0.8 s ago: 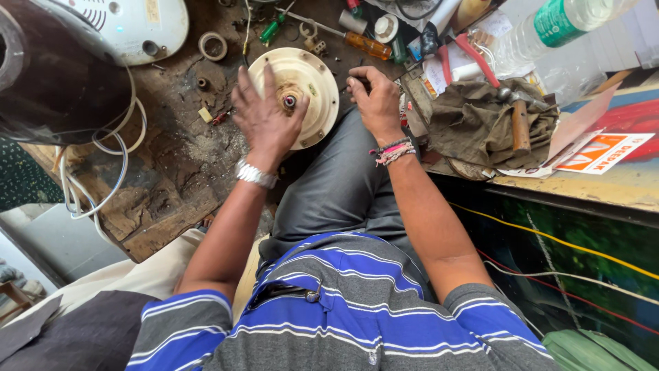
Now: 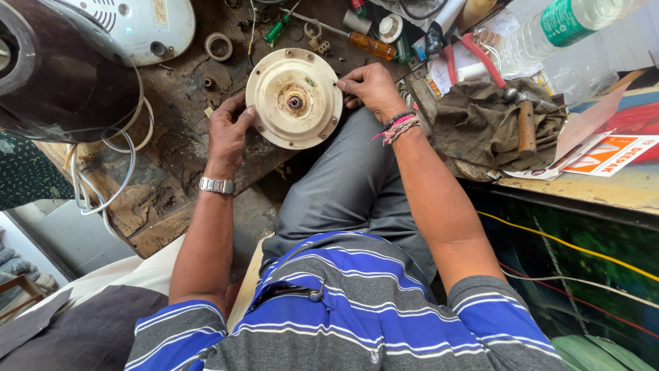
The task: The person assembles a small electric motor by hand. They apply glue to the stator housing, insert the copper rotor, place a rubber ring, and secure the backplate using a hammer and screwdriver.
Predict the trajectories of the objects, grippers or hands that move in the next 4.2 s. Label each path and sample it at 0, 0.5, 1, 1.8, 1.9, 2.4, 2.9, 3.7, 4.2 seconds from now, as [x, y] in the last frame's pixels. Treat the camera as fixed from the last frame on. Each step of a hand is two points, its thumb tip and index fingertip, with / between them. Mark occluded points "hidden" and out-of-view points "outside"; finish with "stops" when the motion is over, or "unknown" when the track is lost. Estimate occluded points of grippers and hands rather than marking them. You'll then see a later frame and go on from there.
left hand: [253, 107]/[250, 92] [253, 106]/[249, 93] [253, 104]/[250, 91] [254, 103]/[250, 90] [254, 103]/[250, 90] [254, 105]/[250, 93] [254, 104]/[252, 92] [255, 101]/[252, 88] [301, 136]/[246, 101]
right hand: [338, 82]/[338, 85] [350, 77]/[349, 71] [344, 86]/[341, 79] [333, 91]/[337, 73] [337, 90]/[339, 73] [335, 89]/[337, 79] [338, 90]/[336, 76] [337, 88]/[339, 81] [340, 89]/[336, 82]

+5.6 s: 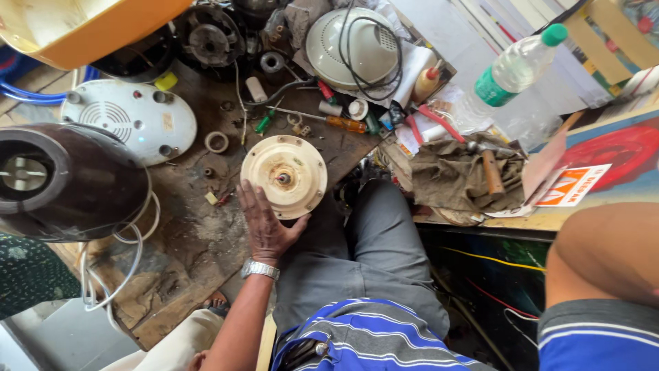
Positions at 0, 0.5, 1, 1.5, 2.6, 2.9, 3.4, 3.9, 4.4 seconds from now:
orange-handled screwdriver: [331, 121] [331, 121] [331, 121] [331, 121] [342, 109] [352, 114] [344, 126] [314, 123] [310, 115]
left hand: [307, 215]/[259, 187] [310, 215]/[261, 185] [309, 217]/[259, 186] [297, 197]/[250, 164] [287, 158]/[267, 139] stops
right hand: [511, 113]/[567, 109] outside [416, 81]/[431, 47] [353, 126]/[350, 115] [341, 111]/[339, 79] [357, 110]/[375, 72] [348, 126]/[362, 88] [304, 131]/[301, 88] [303, 123]/[295, 87]

